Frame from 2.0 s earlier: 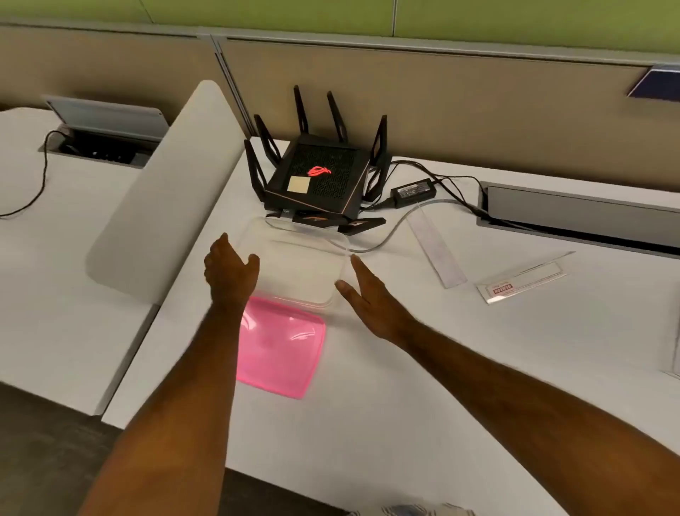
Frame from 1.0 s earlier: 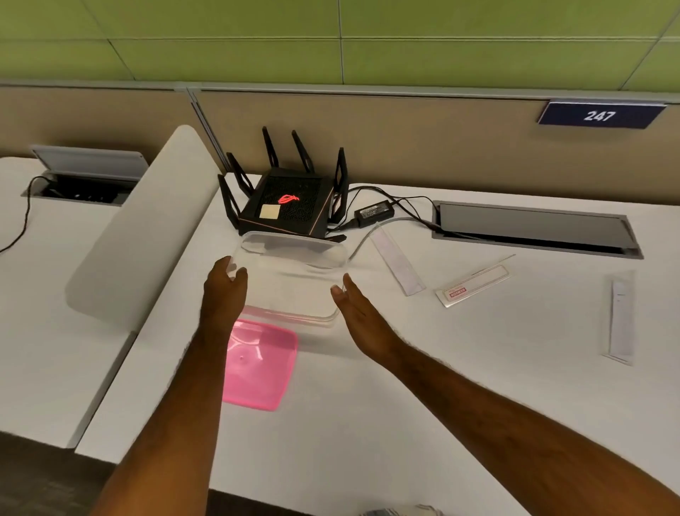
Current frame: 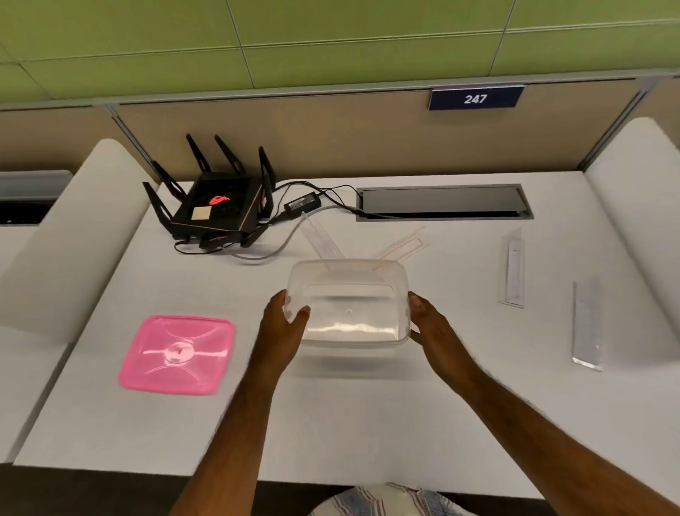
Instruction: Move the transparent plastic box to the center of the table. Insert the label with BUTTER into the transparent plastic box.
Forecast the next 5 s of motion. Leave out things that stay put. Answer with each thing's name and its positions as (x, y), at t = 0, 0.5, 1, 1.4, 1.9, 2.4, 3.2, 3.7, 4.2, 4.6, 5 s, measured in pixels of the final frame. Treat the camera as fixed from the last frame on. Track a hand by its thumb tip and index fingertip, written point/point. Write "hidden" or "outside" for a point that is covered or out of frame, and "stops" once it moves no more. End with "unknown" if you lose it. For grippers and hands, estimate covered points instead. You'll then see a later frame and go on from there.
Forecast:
transparent plastic box: (347, 303) (399, 337) (409, 354) (410, 356) (404, 357) stops
BUTTER label: (322, 240) (322, 240) (322, 240) (322, 240) (322, 240) (322, 240) (325, 246) (322, 245) (326, 242) (341, 243) (359, 262)
left hand: (305, 308)/(287, 291) (359, 342)/(340, 325) (369, 359)/(351, 341) (354, 346)/(332, 323) (338, 297)/(319, 283) (318, 241)/(304, 231) (313, 219)/(299, 203) (312, 219)/(302, 205) (315, 210)/(305, 202) (314, 217)/(309, 211) (344, 274)/(327, 233)
right hand: (415, 298)/(398, 287) (479, 336)/(458, 328) (493, 351)/(471, 346) (491, 338)/(480, 344) (441, 283)/(439, 277) (363, 267)/(369, 260) (331, 262)/(338, 256) (335, 259)/(333, 256) (346, 242)/(344, 248) (381, 243)/(369, 247) (408, 258)/(395, 263)

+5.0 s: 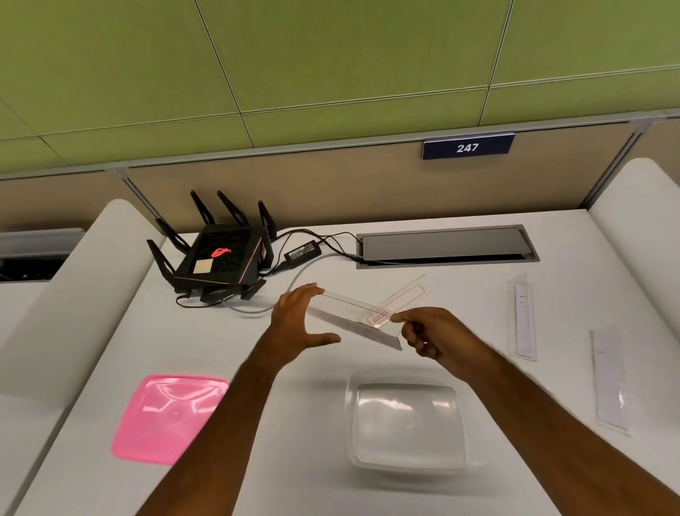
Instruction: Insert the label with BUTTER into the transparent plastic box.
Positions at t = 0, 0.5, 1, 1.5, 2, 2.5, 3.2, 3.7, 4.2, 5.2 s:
BUTTER label: (356, 319) (377, 337) (396, 343) (410, 345) (416, 347) (414, 358) (414, 400) stops
left hand: (339, 335)/(322, 290) (342, 343)/(336, 305) (358, 356)/(346, 318) (376, 365)/(360, 330) (382, 367)/(367, 332) (380, 377)/(368, 339) (380, 410)/(369, 387) (380, 413)/(372, 399) (362, 408)/(363, 404) (380, 384)/(381, 385)
right hand: (405, 318)/(391, 323) (429, 332)/(418, 338) (461, 322)/(440, 328) (455, 373)/(461, 314) (462, 369)/(463, 329) (456, 383)/(461, 346) (459, 418)/(453, 384) (457, 408)/(447, 389) (451, 403)/(447, 396) (439, 377)/(451, 385)

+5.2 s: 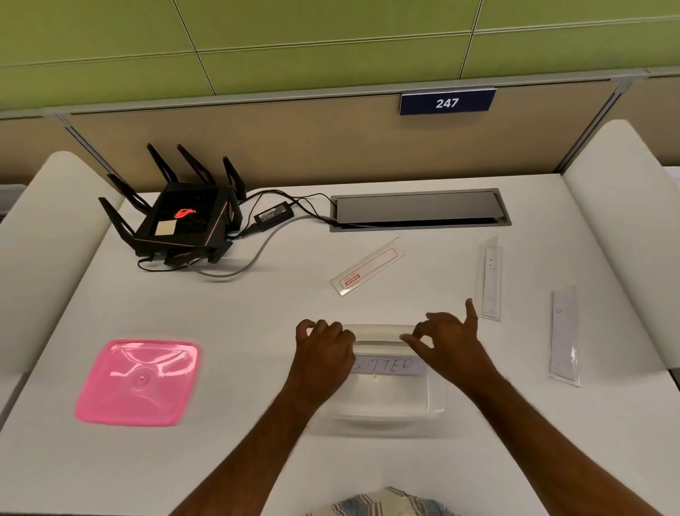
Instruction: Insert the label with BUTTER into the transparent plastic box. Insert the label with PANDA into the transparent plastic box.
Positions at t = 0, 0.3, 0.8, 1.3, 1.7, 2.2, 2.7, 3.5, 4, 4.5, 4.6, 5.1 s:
PANDA label: (367, 268) (367, 268) (367, 268) (368, 262) (367, 257) (363, 257) (360, 258) (369, 239) (381, 256) (373, 284) (374, 287) (375, 298)
left hand: (347, 344)/(348, 345) (339, 297)/(335, 291) (337, 269)/(334, 281) (339, 265)/(342, 273) (334, 262)/(340, 270) (339, 263)/(319, 243) (352, 263)/(338, 221) (379, 250)/(361, 204) (375, 277)/(363, 238) (364, 306)/(355, 265) (364, 310)/(356, 268) (344, 318)/(338, 275)
right hand: (405, 337)/(417, 344) (410, 295)/(414, 303) (390, 268)/(404, 255) (385, 245)/(397, 234) (391, 236)/(398, 230) (403, 247)/(410, 243) (393, 259)/(390, 266) (352, 278)/(345, 280) (380, 282)/(368, 280) (390, 310)/(391, 255) (391, 311)/(390, 262) (413, 317)/(411, 277)

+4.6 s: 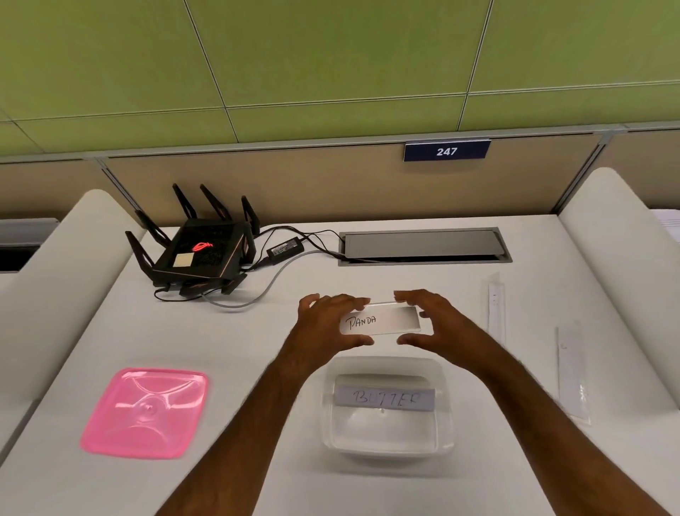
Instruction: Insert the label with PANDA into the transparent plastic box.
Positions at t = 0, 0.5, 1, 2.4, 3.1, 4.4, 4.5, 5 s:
PANDA label: (382, 318) (383, 327) (395, 332) (387, 406) (387, 422) (388, 430) stops
left hand: (373, 341)/(365, 300) (354, 348)/(348, 306) (352, 350)/(344, 308) (348, 420)/(342, 391) (340, 410)/(341, 404) (399, 377)/(398, 373) (409, 369)/(409, 360) (460, 337)/(459, 313)
right hand: (399, 341)/(397, 294) (420, 348)/(417, 309) (437, 354)/(434, 314) (422, 418)/(413, 391) (429, 406)/(423, 403) (432, 377)/(430, 368) (444, 369)/(444, 360) (486, 346)/(496, 338)

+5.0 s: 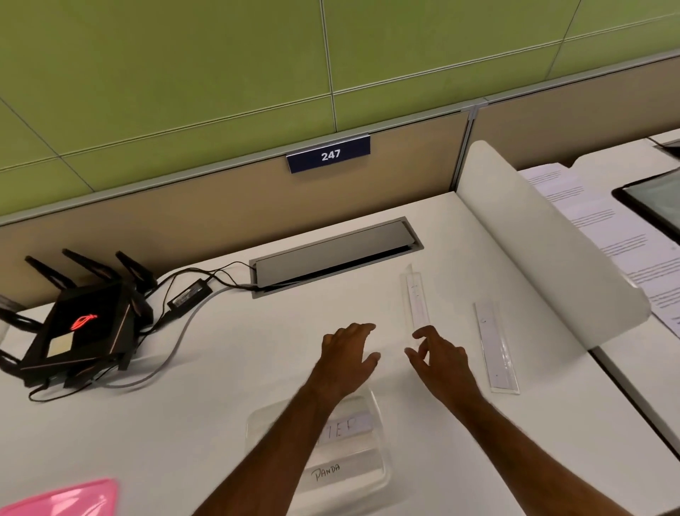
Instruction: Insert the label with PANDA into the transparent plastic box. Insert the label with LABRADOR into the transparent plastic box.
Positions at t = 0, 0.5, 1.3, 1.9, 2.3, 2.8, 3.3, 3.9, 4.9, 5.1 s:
LABRADOR label: (415, 301) (416, 298) (399, 296) (370, 322) (346, 356) (321, 384) (294, 400) (300, 425) (301, 453) (302, 456)
left hand: (377, 349)/(373, 322) (394, 317)/(386, 293) (381, 320)/(388, 282) (351, 331)/(350, 291) (321, 349)/(322, 319) (289, 385)/(287, 348) (269, 410)/(259, 364) (261, 445)/(244, 390) (269, 469)/(254, 428) (272, 473)/(259, 435)
right hand: (407, 348)/(415, 337) (410, 328)/(426, 322) (409, 316)/(405, 317) (398, 324)/(381, 322) (382, 353)/(364, 356) (375, 359)/(361, 359) (347, 421)/(345, 354) (366, 420)/(360, 373) (366, 439)/(360, 402) (366, 445)/(361, 408)

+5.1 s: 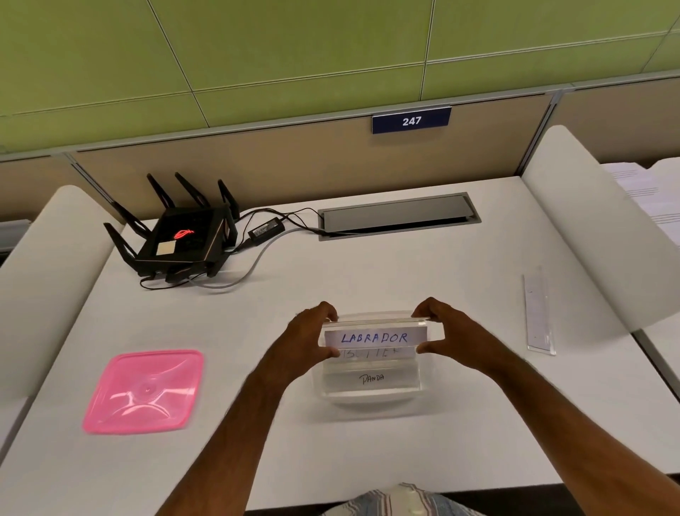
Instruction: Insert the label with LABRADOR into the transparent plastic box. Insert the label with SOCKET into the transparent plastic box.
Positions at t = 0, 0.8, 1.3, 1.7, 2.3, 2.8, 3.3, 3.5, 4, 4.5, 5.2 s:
LABRADOR label: (374, 335) (368, 347) (368, 350) (367, 347) (383, 344) stops
clear label holder with white paper (SOCKET): (538, 312) (538, 312) (538, 312) (538, 312) (538, 312) (538, 312) (538, 312) (538, 312) (540, 311) (532, 309) (510, 288)
left hand: (339, 356)/(334, 324) (337, 346)/(337, 335) (336, 344)/(335, 342) (336, 343)/(334, 340) (367, 321)/(367, 322) (435, 305)/(435, 289) (500, 301)/(494, 275) (517, 304)/(515, 275) (519, 293)/(542, 266) (509, 282)/(542, 262) (473, 280)/(500, 244)
right hand: (417, 351)/(418, 321) (415, 352)/(408, 338) (412, 333)/(403, 336) (416, 329)/(406, 333) (414, 318)/(412, 298) (481, 327)/(498, 306) (529, 341)/(562, 327) (532, 344)/(563, 330) (545, 346)/(556, 330) (550, 340)/(551, 327) (561, 313)/(544, 304)

